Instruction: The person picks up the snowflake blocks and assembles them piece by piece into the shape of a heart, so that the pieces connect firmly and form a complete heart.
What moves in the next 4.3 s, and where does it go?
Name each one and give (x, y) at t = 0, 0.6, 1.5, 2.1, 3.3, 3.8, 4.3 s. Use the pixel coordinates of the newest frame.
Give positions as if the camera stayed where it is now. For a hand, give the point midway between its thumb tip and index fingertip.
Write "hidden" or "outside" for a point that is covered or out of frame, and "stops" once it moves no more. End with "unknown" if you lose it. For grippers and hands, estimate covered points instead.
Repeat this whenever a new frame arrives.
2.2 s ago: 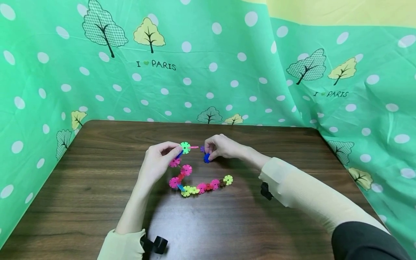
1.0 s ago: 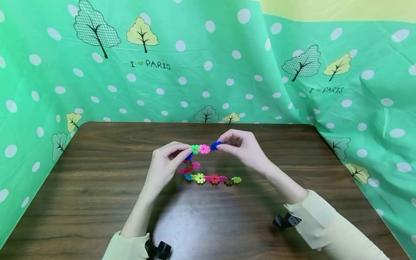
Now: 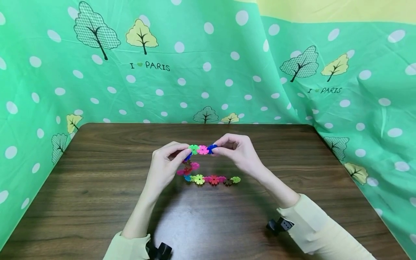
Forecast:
multicolored snowflake block chain: (187, 171) (186, 172) (192, 186) (189, 188) (180, 190) stops
blue snowflake block: (212, 149) (210, 150) (194, 150) (187, 151) (180, 151) stops
left hand: (200, 150) (201, 151) (199, 151) (194, 152) (187, 152) stops
right hand: (222, 150) (220, 150) (202, 146) (202, 143) unknown

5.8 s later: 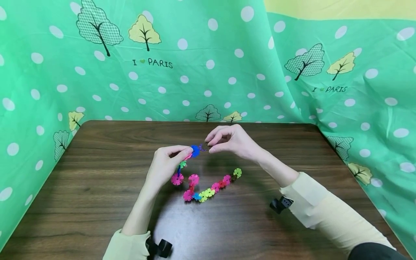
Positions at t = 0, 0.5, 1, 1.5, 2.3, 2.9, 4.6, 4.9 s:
blue snowflake block: (195, 151) (198, 152) (197, 151) (196, 153) (193, 152) (189, 153) stops
brown snowflake block: (209, 146) (208, 147) (203, 145) (201, 149) (198, 149) (195, 148) stops
left hand: (202, 151) (205, 153) (204, 151) (203, 152) (201, 152) (196, 154) (193, 151) (193, 151)
right hand: (218, 149) (217, 150) (214, 147) (212, 149) (207, 147) (215, 134) (219, 146) unknown

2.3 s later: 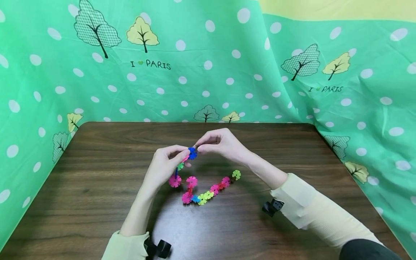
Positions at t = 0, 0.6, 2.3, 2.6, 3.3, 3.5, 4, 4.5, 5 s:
brown snowflake block: (210, 147) (210, 147) (210, 147) (210, 145) (211, 140) (211, 139) (207, 137) (205, 139) (202, 141)
right hand: (206, 148) (214, 135) (218, 147) unknown

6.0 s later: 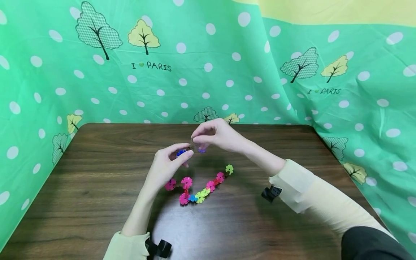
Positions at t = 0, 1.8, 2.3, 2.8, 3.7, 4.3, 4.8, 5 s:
blue snowflake block: (181, 153) (183, 158) (183, 158) (184, 158) (192, 158) (190, 155) (189, 156) (192, 161)
brown snowflake block: (188, 148) (187, 148) (187, 148) (188, 148) (196, 151) (196, 153) stops
brown snowflake block: (194, 143) (191, 141) (191, 141) (192, 142) (200, 145) (201, 147) stops
purple snowflake block: (202, 150) (202, 149) (203, 149) (205, 144) (216, 141) (213, 140) (211, 143) (211, 144)
right hand: (202, 140) (211, 150) (213, 149) (215, 142) (227, 140) (224, 139) (222, 142) (221, 144)

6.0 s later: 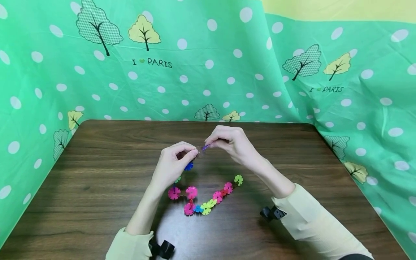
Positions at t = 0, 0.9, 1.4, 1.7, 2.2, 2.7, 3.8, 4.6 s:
multicolored snowflake block chain: (190, 201) (193, 201) (194, 199) (203, 196) (206, 190) (208, 190) (223, 184) (227, 177)
blue snowflake block: (188, 165) (190, 166) (188, 163) (189, 163) (188, 159) (190, 160) (199, 165) (204, 169)
brown snowflake block: (194, 157) (195, 157) (193, 154) (194, 153) (192, 150) (192, 150) (201, 156) (206, 160)
brown snowflake block: (200, 152) (200, 152) (198, 148) (197, 145) (194, 143) (194, 142) (203, 148) (208, 153)
purple snowflake block: (205, 147) (206, 148) (203, 141) (200, 138) (195, 135) (195, 134) (205, 141) (212, 146)
left hand: (207, 153) (208, 153) (204, 150) (203, 148) (199, 147) (200, 146) (209, 152) (216, 155)
right hand: (216, 146) (217, 146) (231, 141) (243, 151) (246, 157) (244, 154) (239, 135) (229, 135)

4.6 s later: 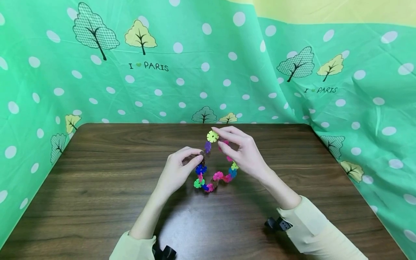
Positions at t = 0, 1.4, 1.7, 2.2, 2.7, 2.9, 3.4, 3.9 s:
multicolored snowflake block chain: (223, 178) (214, 188) (212, 189) (211, 188) (212, 190) (212, 191) (209, 178) (214, 146)
blue snowflake block: (201, 170) (193, 173) (193, 173) (194, 172) (195, 175) (195, 175) (195, 167) hidden
purple snowflake block: (208, 147) (202, 149) (202, 150) (204, 152) (206, 154) (207, 156) (207, 152) (211, 150)
left hand: (212, 156) (212, 150) (213, 151) (215, 152) (217, 156) (217, 157) (218, 152) (224, 151)
right hand: (224, 136) (218, 142) (220, 140) (223, 143) (225, 147) (224, 148) (228, 142) (241, 142)

